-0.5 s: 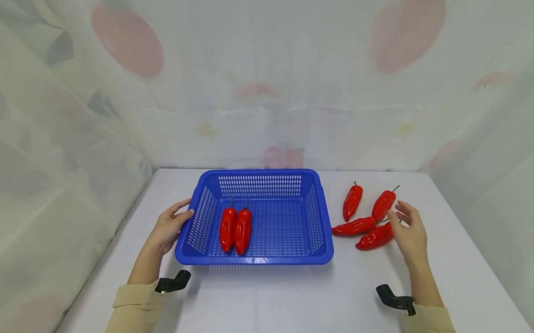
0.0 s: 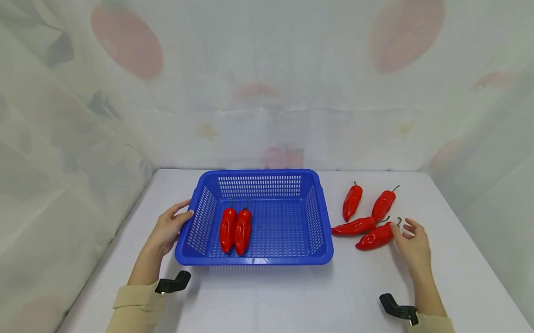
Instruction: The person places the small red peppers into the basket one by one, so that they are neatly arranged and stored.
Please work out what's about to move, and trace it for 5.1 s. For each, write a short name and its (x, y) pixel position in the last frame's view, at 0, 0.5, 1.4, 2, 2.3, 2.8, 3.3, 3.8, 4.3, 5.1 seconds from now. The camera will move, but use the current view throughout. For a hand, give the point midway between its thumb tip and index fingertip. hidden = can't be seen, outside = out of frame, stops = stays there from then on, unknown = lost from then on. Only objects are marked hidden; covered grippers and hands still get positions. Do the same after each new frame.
small red pepper: (377, 237) (378, 237) (384, 238) (391, 240) (395, 241) (398, 241) (398, 241) (399, 241) (402, 236) (388, 216)
right hand: (397, 223) (390, 228) (390, 228) (392, 226) (393, 226) (396, 228) (396, 231) (396, 231) (400, 224) (385, 204)

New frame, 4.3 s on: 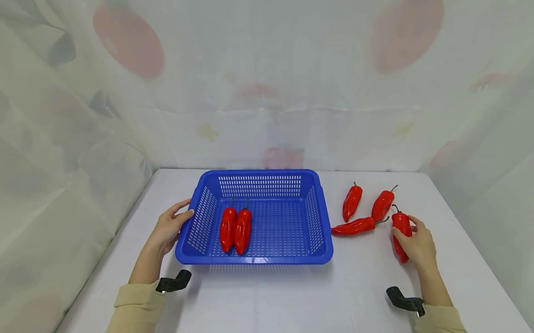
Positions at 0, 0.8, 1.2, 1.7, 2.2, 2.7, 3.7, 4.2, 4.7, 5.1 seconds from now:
small red pepper: (401, 237) (387, 217) (373, 208) (357, 197) (345, 190) (336, 187) (311, 190) (299, 193) (289, 195) (284, 198)
right hand: (400, 225) (385, 204) (369, 195) (352, 183) (339, 176) (329, 173) (306, 176) (293, 178) (283, 179) (277, 184)

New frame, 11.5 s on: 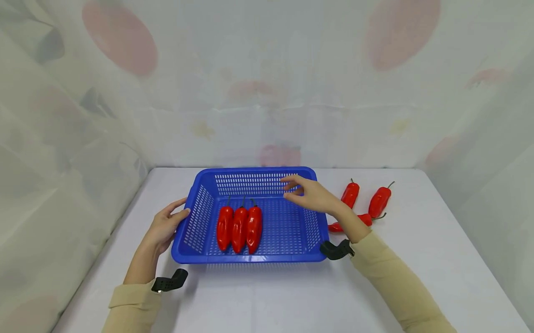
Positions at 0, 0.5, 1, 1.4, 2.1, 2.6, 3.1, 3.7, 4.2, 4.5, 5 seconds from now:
small red pepper: (342, 227) (342, 227) (342, 227) (342, 227) (342, 227) (353, 223) (352, 226) (355, 231) stops
right hand: (277, 189) (298, 188) (327, 186) (344, 195) (368, 211) (373, 220) (365, 220) (362, 220) (356, 217) stops

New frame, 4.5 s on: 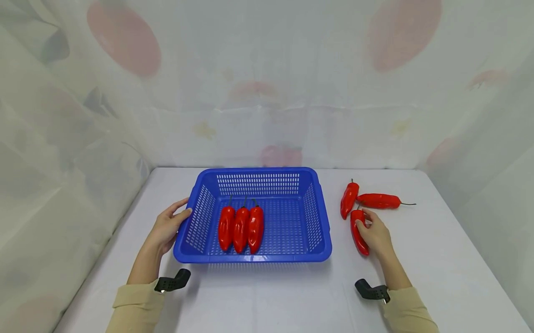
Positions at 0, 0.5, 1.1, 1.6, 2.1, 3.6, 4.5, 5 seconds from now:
small red pepper: (359, 232) (359, 233) (357, 233) (359, 232) (359, 228) (345, 198) (324, 189) (309, 190)
right hand: (357, 217) (359, 218) (354, 220) (355, 218) (356, 213) (338, 183) (317, 173) (302, 174)

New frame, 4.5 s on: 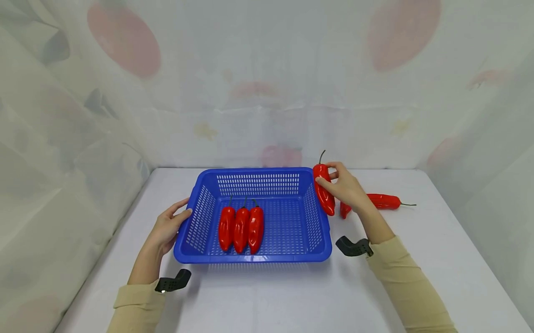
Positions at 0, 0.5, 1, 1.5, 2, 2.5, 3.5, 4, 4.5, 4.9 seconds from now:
small red pepper: (324, 189) (309, 190) (297, 193) (290, 197) (285, 199) (281, 205) (278, 215) (275, 220) (275, 221) (273, 224)
right hand: (317, 173) (302, 174) (289, 177) (281, 182) (276, 184) (272, 191) (271, 200) (269, 205) (268, 206) (266, 212)

